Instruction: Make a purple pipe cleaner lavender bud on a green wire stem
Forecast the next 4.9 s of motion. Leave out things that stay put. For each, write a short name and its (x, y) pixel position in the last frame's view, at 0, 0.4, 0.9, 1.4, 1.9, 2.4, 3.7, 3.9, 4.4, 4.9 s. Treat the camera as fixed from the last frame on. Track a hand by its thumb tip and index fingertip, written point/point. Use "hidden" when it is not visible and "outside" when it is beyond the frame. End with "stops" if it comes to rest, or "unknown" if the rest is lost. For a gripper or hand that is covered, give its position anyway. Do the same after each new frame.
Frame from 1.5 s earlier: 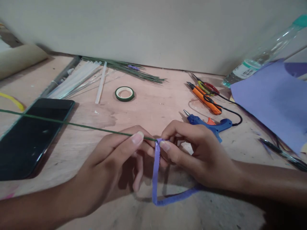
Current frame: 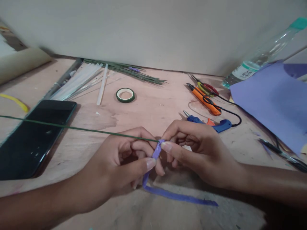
green wire stem: (81, 129) (80, 122) (81, 122) (82, 126) (80, 128) (80, 123) (77, 131) (77, 131) (84, 124) (79, 121)
purple pipe cleaner strip: (148, 188) (145, 188) (136, 193) (137, 197) (136, 196) (135, 194) (135, 197) (133, 196) (134, 195) (135, 194)
left hand: (165, 160)/(161, 174) (160, 160)/(158, 172) (154, 135)/(154, 170) (153, 141)/(158, 171) (165, 153)/(162, 163) (157, 140)/(157, 169) (169, 152)/(164, 160) (166, 153)/(165, 160) (164, 146)/(161, 156) (165, 146)/(165, 158)
right hand: (156, 152)/(167, 152) (156, 153)/(166, 149) (159, 151)/(163, 153) (158, 148)/(168, 162) (158, 151)/(167, 156) (160, 149)/(164, 155) (160, 147)/(164, 158) (161, 148)/(163, 157) (161, 150)/(166, 160) (161, 145)/(166, 162)

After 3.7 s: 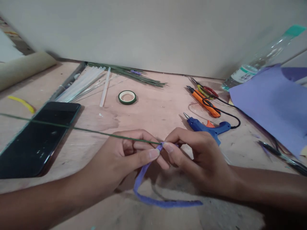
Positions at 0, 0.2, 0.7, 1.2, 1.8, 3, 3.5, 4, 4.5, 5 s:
green wire stem: (84, 131) (84, 131) (90, 125) (86, 122) (97, 125) (97, 125) (82, 131) (80, 134) (79, 135) (80, 137)
purple pipe cleaner strip: (138, 195) (135, 194) (136, 193) (138, 192) (140, 196) (136, 195) (122, 197) (133, 194) (134, 203) (133, 201)
left hand: (170, 152)/(165, 160) (167, 153)/(166, 160) (165, 146)/(162, 156) (166, 146)/(166, 158) (172, 153)/(162, 167) (169, 161)/(154, 163) (159, 156)/(151, 165) (157, 147)/(150, 167) (156, 147)/(150, 167) (157, 146)/(151, 170)
right hand: (162, 147)/(165, 158) (162, 148)/(164, 157) (163, 150)/(167, 160) (162, 146)/(167, 162) (161, 151)/(165, 162) (160, 160)/(164, 168) (160, 162)/(158, 167) (162, 156)/(162, 166) (162, 149)/(169, 168) (159, 156)/(169, 168)

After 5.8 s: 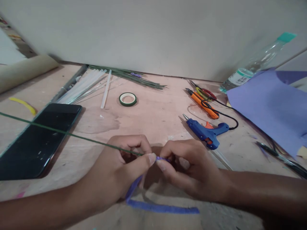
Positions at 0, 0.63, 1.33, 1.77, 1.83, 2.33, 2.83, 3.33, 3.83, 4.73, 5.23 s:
green wire stem: (84, 138) (75, 143) (66, 143) (63, 144) (62, 144) (65, 138) (75, 139) (87, 146) (90, 149) stops
purple pipe cleaner strip: (130, 202) (132, 201) (128, 198) (129, 199) (130, 196) (134, 186) (145, 172) (149, 176) stops
blue hot glue gun: (206, 132) (206, 132) (206, 132) (206, 132) (206, 132) (205, 132) hidden (195, 148) (193, 148) stops
left hand: (160, 160)/(147, 171) (156, 158)/(149, 170) (145, 161)/(144, 174) (147, 154)/(141, 169) (147, 152)/(142, 166) (147, 141)/(145, 156) (146, 129)/(147, 139) (147, 132)/(151, 150) (148, 134)/(152, 150) stops
right hand: (155, 165)/(164, 173) (159, 164)/(164, 171) (160, 108)/(162, 111) unknown

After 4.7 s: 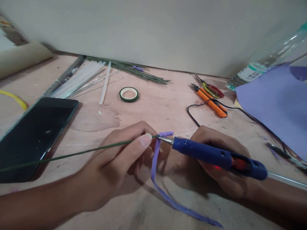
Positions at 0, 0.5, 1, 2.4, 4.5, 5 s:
green wire stem: (86, 151) (87, 151) (88, 151) (90, 151) stops
blue hot glue gun: (216, 157) (215, 158) (216, 158) (216, 161) (213, 162) (212, 162)
left hand: (153, 136)/(159, 152) (152, 136)/(159, 152) (156, 133)/(160, 149) (152, 132)/(160, 150) (146, 134)/(155, 145) (149, 134)/(158, 144)
right hand: (194, 159)/(195, 159) (196, 160)/(197, 159) (195, 160)/(197, 160) (194, 164)/(197, 161) (194, 167)/(193, 160) (192, 168)/(192, 158)

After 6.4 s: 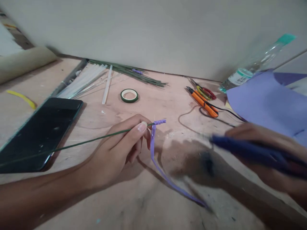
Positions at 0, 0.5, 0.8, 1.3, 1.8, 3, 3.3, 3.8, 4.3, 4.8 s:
green wire stem: (84, 142) (69, 145) (66, 143) (88, 116) (85, 109) (95, 106) (98, 107) (131, 110) (121, 104) (117, 105)
purple pipe cleaner strip: (156, 167) (154, 183) (152, 184) (157, 170) (157, 167) stops
blue hot glue gun: (206, 140) (209, 125) stops
left hand: (146, 122)/(151, 138) (151, 130)/(156, 148) (149, 133)/(157, 152) (166, 158)/(161, 161) (161, 154)/(155, 147) (160, 144)/(153, 145) (160, 143)/(152, 145) (159, 141)/(158, 132) (162, 142)/(161, 134) (161, 142)/(164, 135)

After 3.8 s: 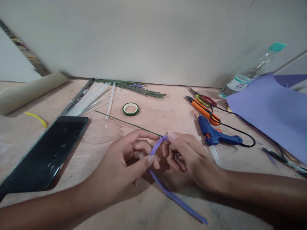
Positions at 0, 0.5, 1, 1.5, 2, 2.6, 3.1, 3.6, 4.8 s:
green wire stem: (132, 125) (123, 121) (119, 121) (114, 124) (109, 129) (102, 129) (108, 130) (114, 127) (115, 130)
purple pipe cleaner strip: (158, 182) (158, 183) (158, 183) (159, 184) (159, 184) (157, 181) (155, 180) (147, 182) (149, 181)
left hand: (160, 155)/(159, 145) (163, 156)/(161, 148) (162, 157)/(165, 148) (162, 159)/(167, 147) (166, 158)/(170, 146) (166, 156)/(169, 145) (161, 155)/(165, 148) (156, 138)/(154, 166) (163, 155)/(164, 157)
right hand: (164, 132)/(166, 158) (163, 135)/(171, 158) (162, 136)/(174, 161) (163, 134)/(177, 160) (162, 136)/(170, 154) (160, 138)/(165, 149) (159, 139)/(166, 149) (158, 145)/(165, 155) (159, 142)/(165, 155)

